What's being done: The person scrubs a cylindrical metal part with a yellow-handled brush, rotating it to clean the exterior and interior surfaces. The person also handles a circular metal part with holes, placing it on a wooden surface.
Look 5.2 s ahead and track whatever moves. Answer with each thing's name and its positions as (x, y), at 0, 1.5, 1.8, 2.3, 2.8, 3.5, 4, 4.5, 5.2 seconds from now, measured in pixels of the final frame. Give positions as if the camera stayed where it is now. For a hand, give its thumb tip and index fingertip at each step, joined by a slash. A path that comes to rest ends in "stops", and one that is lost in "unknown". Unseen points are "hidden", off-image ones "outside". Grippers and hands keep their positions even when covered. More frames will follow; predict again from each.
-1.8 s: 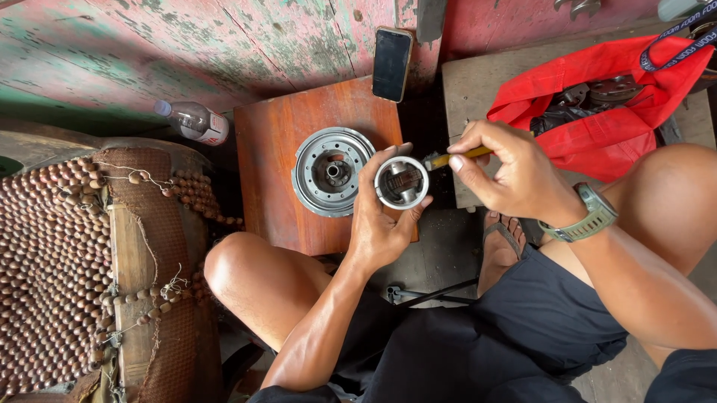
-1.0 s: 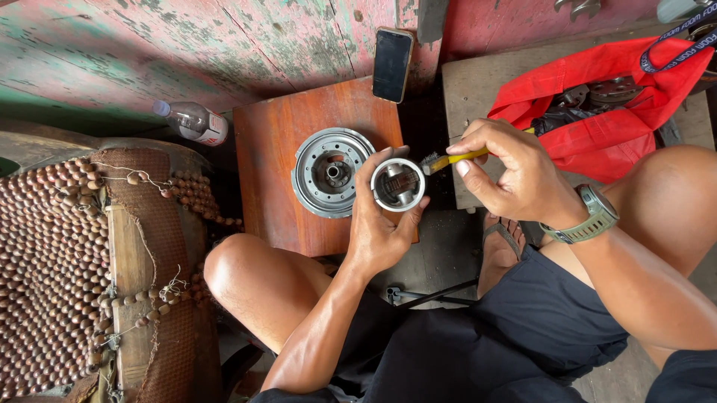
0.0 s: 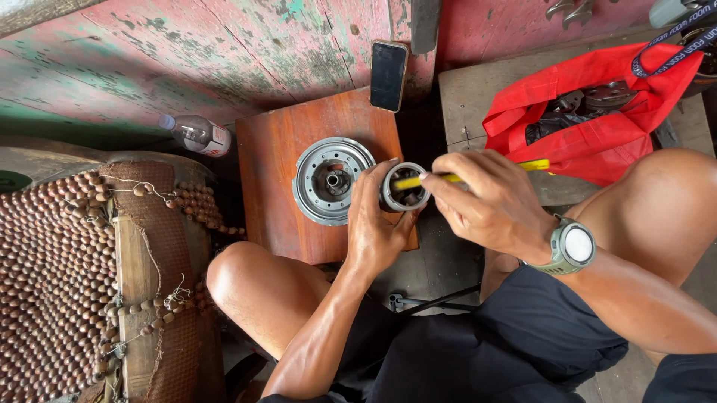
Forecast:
yellow-handled brush: (465, 176) (466, 150) (465, 149) (489, 152) (491, 152) (486, 153) (484, 160) (480, 165) (479, 182)
left hand: (422, 204)/(395, 160) (419, 202)/(378, 167) (416, 198)/(375, 161) (419, 199)/(381, 163) (422, 204)/(391, 165) stops
right hand: (436, 183)/(426, 184) (486, 155)/(455, 134) (478, 156)/(478, 135) (488, 158)/(515, 125) (495, 155)/(506, 137) (488, 158)/(497, 140) (480, 157)/(488, 147) (477, 166)/(487, 157) (479, 180)/(493, 172)

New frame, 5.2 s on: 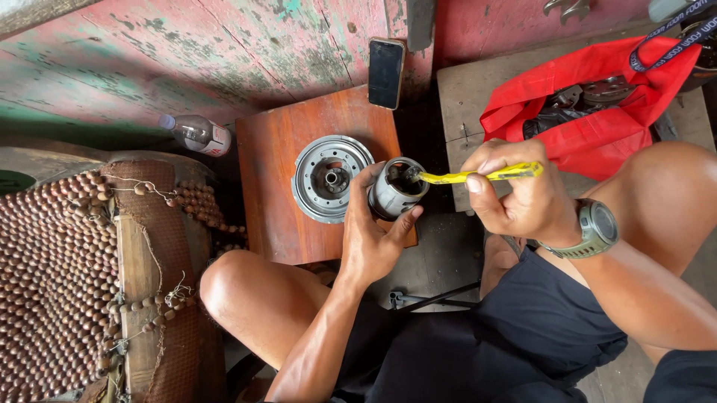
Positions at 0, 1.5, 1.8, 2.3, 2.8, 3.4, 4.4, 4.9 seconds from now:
cylindrical metal part: (398, 188) (394, 200) (391, 199) (391, 196) (400, 203) (401, 200) (396, 193) (390, 200)
yellow-handled brush: (473, 177) (461, 189) (517, 165) (495, 188) (484, 202) (449, 240) (512, 189) (505, 184)
left hand: (424, 207)/(384, 161) (413, 219)/(378, 175) (407, 220)/(377, 180) (406, 217)/(378, 171) (416, 229)/(387, 170) (423, 221)/(383, 181) (417, 215)/(387, 173) (418, 225)/(391, 181)
right hand: (472, 175)/(487, 167) (442, 190)/(442, 183) (505, 164)/(517, 150) (476, 187)/(478, 180) (467, 206)/(466, 197) (433, 236)/(432, 227) (502, 190)/(506, 173) (493, 187)/(498, 171)

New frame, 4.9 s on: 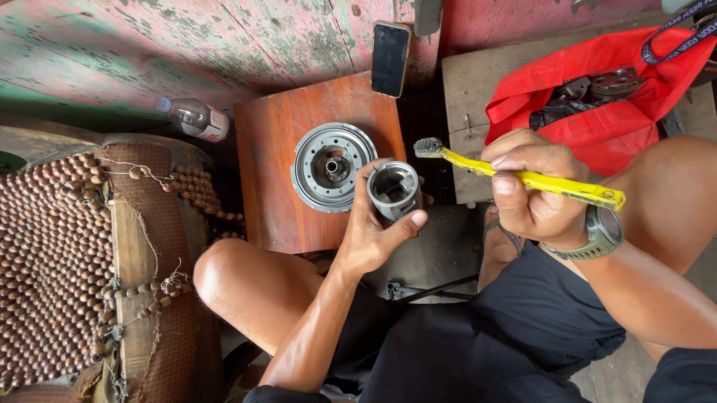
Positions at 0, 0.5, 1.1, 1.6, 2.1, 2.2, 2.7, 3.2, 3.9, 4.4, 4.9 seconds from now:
cylindrical metal part: (394, 189) (409, 194) stops
yellow-handled brush: (515, 175) (470, 205) (475, 192) (465, 190) (484, 181) (461, 192) (479, 183) (462, 190) (465, 190) (531, 172) (500, 186)
left hand: (423, 215)/(396, 170) (431, 216)/(398, 170) (437, 218)/(405, 169) (440, 218)/(408, 170) (442, 219)/(409, 170) (441, 219)/(409, 171) (439, 218)/(407, 170) (436, 215)/(402, 168) (435, 215)/(400, 167) (431, 224)/(401, 176) (431, 221)/(407, 172)
right hand: (502, 177)/(509, 161) (443, 207)/(446, 197) (447, 197)/(453, 183) (437, 197)/(439, 184) (455, 189)/(458, 172) (431, 201)/(437, 190) (451, 191)/(457, 176) (431, 193)/(438, 187) (435, 193)/(442, 183) (521, 172)/(522, 156) (474, 190)/(478, 176)

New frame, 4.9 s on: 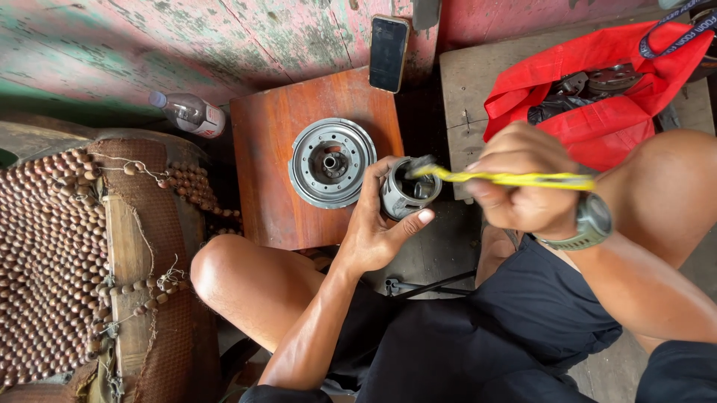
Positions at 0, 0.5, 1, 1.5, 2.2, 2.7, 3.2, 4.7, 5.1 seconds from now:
yellow-handled brush: (499, 178) (498, 176) (519, 173) (495, 179) (521, 151) (512, 143) (508, 143) (507, 141) (514, 141)
left hand: (430, 214)/(405, 166) (432, 214)/(405, 167) (430, 208)/(395, 164) (431, 207)/(394, 164) (430, 207)/(395, 166) (426, 208)/(397, 166) (426, 208)/(400, 169) (428, 208)/(396, 168) (420, 204)/(390, 163)
right hand: (473, 183)/(476, 169) (477, 180)/(478, 167) (499, 167)/(505, 153) (472, 181)/(475, 168) (505, 149)/(503, 151) (494, 144)/(491, 143) (486, 149)/(486, 145) (488, 148)/(481, 140) (501, 143)/(493, 132)

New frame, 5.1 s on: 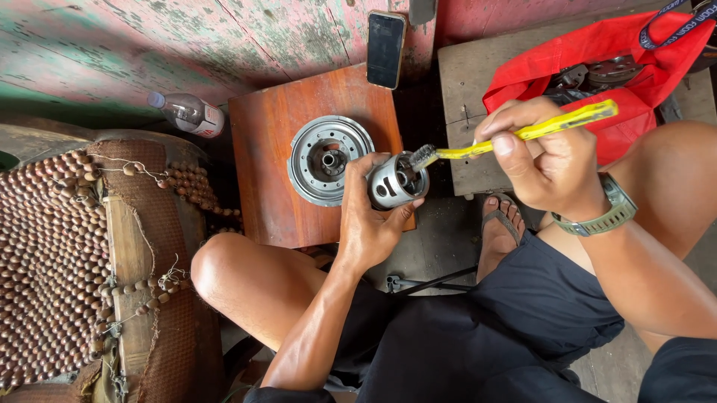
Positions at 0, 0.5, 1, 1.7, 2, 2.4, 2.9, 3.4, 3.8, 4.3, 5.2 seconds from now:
cylindrical metal part: (398, 182) (388, 170) (385, 174) (389, 179) (389, 179) (389, 179) (388, 180) (388, 182) (385, 183) (383, 181) (401, 181)
yellow-handled brush: (511, 137) (482, 170) (476, 178) (480, 187) (481, 196) (483, 197) (484, 189) (490, 190) (487, 200) (486, 206) (504, 169)
left hand: (418, 201)/(387, 160) (409, 190)/(377, 147) (398, 193)/(376, 150) (395, 197)/(381, 157) (397, 197)/(382, 157) (401, 194)/(381, 157) (400, 192)/(379, 158) (401, 190)/(378, 161) (399, 188)/(377, 165) (386, 191)/(374, 166) (417, 208)/(397, 154)
right hand: (498, 139)/(490, 128) (483, 165)/(459, 167) (463, 182)/(450, 174) (468, 188)/(458, 186) (469, 197)/(460, 199) (470, 200)/(462, 200) (470, 192)/(464, 190) (476, 198)/(468, 192) (474, 203)/(467, 201) (473, 212)/(464, 210) (499, 171)/(490, 152)

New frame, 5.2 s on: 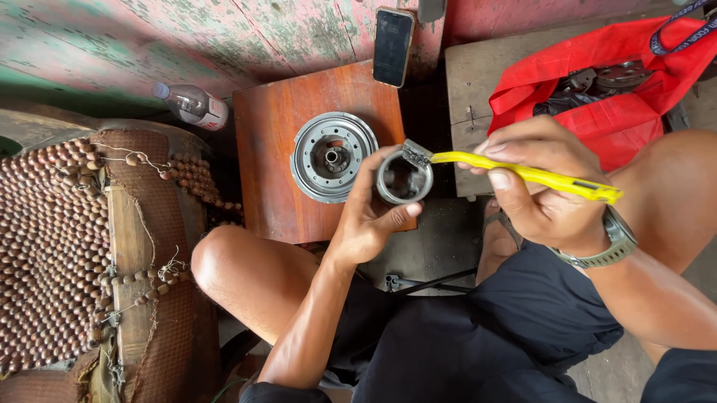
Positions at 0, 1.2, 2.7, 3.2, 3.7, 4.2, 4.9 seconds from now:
cylindrical metal part: (403, 178) (428, 201) (419, 198) (421, 197) (416, 203) (421, 211) (413, 210)
yellow-handled brush: (507, 169) (503, 169) (554, 158) (561, 158) (532, 139) (501, 136) (491, 119)
left hand: (419, 206)/(399, 150) (436, 213)/(441, 187) (426, 227)/(410, 184) (426, 227)/(423, 176) (445, 223)/(421, 169) (435, 231)/(412, 183) (421, 230)/(405, 183)
right hand: (503, 171)/(495, 151) (483, 177)/(494, 165) (548, 162)/(540, 144) (553, 158)/(549, 145) (523, 136)/(514, 139) (487, 145)/(478, 145) (496, 105)/(486, 118)

